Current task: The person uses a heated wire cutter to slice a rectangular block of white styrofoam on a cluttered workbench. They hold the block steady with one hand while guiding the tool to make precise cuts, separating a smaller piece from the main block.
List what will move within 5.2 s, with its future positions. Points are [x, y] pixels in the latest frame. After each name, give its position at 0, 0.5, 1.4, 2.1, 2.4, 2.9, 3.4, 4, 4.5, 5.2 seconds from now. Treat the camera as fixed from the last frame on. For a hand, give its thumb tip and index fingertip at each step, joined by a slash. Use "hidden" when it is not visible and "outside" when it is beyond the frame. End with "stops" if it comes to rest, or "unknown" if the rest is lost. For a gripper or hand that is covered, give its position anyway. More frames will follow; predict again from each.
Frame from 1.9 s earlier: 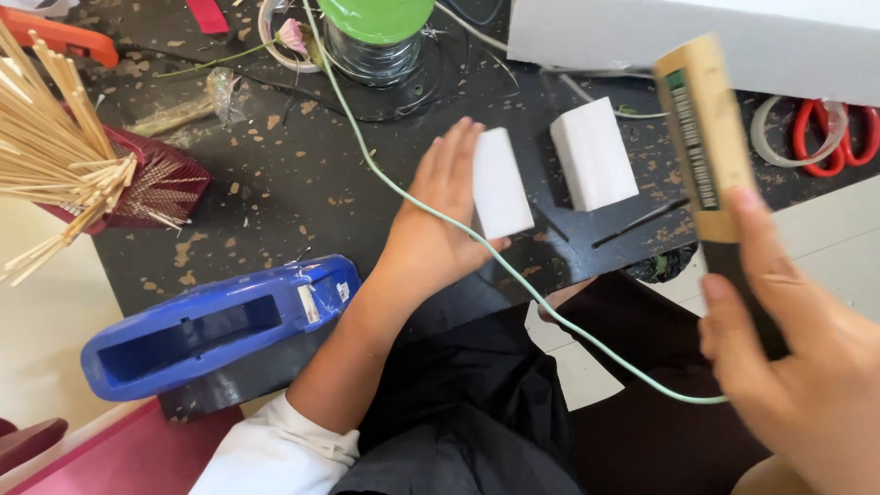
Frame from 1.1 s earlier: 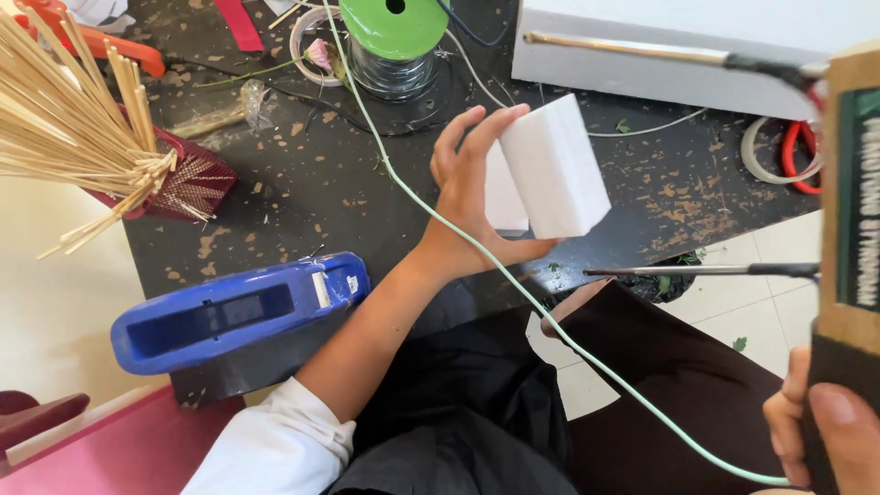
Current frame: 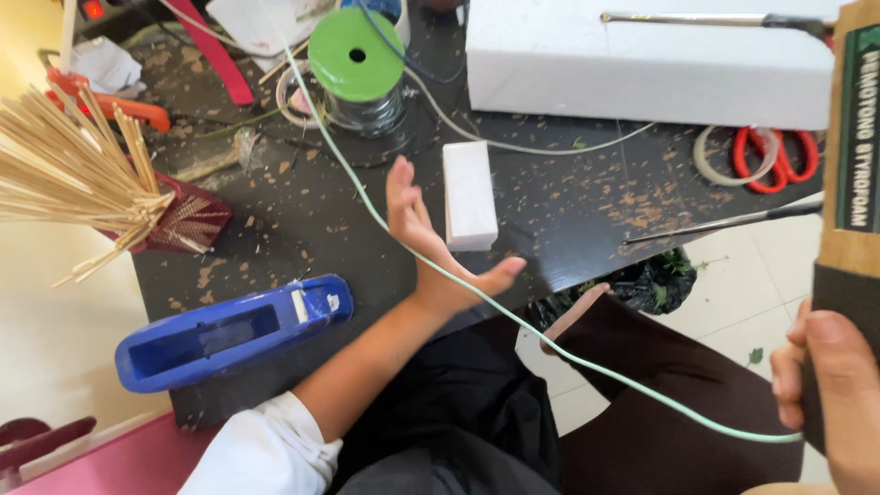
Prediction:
wooden-handled hot wire cutter: [850, 227] [864, 224] outside [801, 231] [777, 232] [735, 236] [676, 231] [656, 228] [677, 230] [674, 232]
small white styrofoam block: [469, 190] [524, 179] [523, 188] [520, 203] stops
small white styrofoam block: [472, 243] [483, 208] [531, 222] [524, 231] stops
left hand: [517, 257]/[423, 196] [516, 226]/[468, 171] [508, 227]/[484, 187] [493, 232]/[482, 190] stops
right hand: [825, 311]/[793, 340] [827, 333]/outside [847, 348]/outside [782, 334]/[826, 216] [764, 332]/[794, 209] [748, 331]/[751, 219] [684, 326]/[685, 225] [660, 319]/[670, 211] [679, 322]/[686, 210] [677, 326]/[686, 217]

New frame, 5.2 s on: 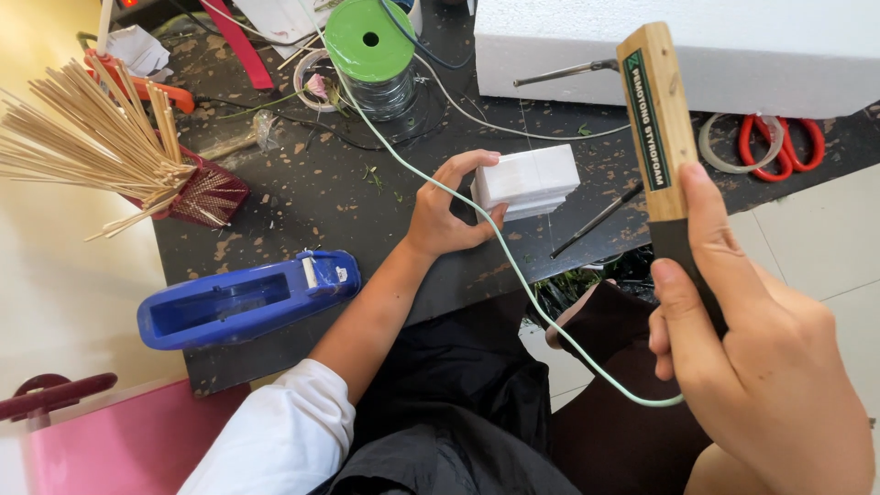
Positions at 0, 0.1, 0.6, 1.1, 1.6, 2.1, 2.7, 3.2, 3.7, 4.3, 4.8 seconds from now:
wooden-handled hot wire cutter: [668, 183] [661, 183] [644, 184] [629, 182] [613, 182] [612, 182] [608, 182] [606, 183] [601, 183] stops
right hand: [669, 275]/[679, 168] [664, 273]/[673, 167] [647, 272]/[658, 166] [632, 268]/[641, 166] [614, 266]/[625, 172] [615, 262]/[625, 168] [609, 261]/[619, 168] [607, 259]/[614, 168] [600, 259]/[610, 168] stops

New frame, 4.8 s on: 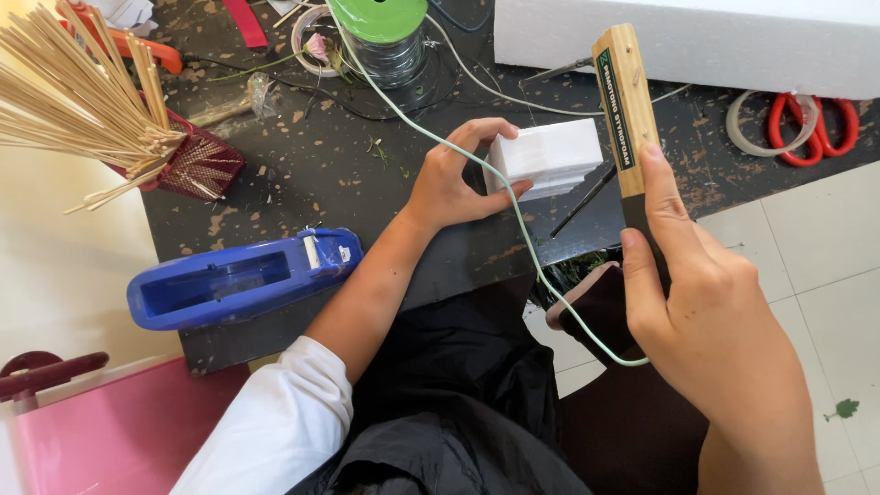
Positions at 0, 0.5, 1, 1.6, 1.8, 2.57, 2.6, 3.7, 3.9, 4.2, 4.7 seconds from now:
wooden-handled hot wire cutter: [637, 169] [631, 169] [627, 168] [617, 168] [616, 169] [609, 170] [608, 170] [598, 175] stops
left hand: [525, 183]/[512, 136] [526, 182]/[512, 136] [525, 183]/[511, 137] [526, 182]/[512, 136] [525, 183]/[511, 137] [527, 183]/[512, 137] [527, 184]/[511, 137] [526, 183]/[512, 137] [526, 183]/[512, 138] [534, 210]/[524, 139] [514, 204]/[521, 140]
right hand: [633, 246]/[648, 147] [625, 244]/[641, 144] [622, 242]/[638, 144] [612, 244]/[629, 145] [609, 242]/[624, 147] [606, 242]/[619, 149] [606, 242]/[618, 149] [596, 243]/[607, 152] stops

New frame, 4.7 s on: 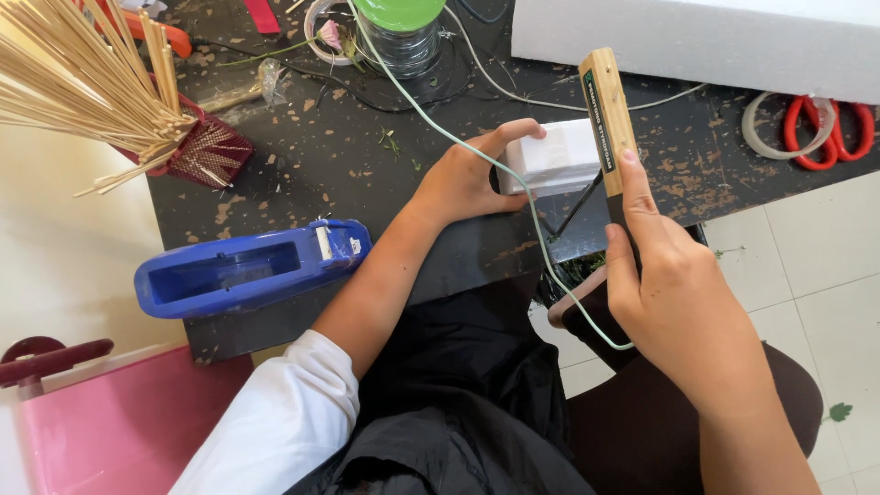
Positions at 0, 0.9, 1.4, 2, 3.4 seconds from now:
wooden-handled hot wire cutter: [617, 170] [615, 171] [617, 170] [617, 171] [643, 164]
small white styrofoam block: [561, 151] [559, 150] [560, 149] [561, 149] [523, 120]
small white styrofoam block: [557, 184] [556, 184] [558, 183] [558, 183] [520, 152]
left hand: [525, 200]/[535, 135] [529, 199]/[534, 135] [531, 196]/[534, 136] [533, 197]/[535, 134] [526, 163]/[501, 110]
right hand: [613, 241]/[627, 148] [612, 241]/[628, 150] [613, 241]/[627, 148] [614, 242]/[628, 149] [638, 237]/[651, 143]

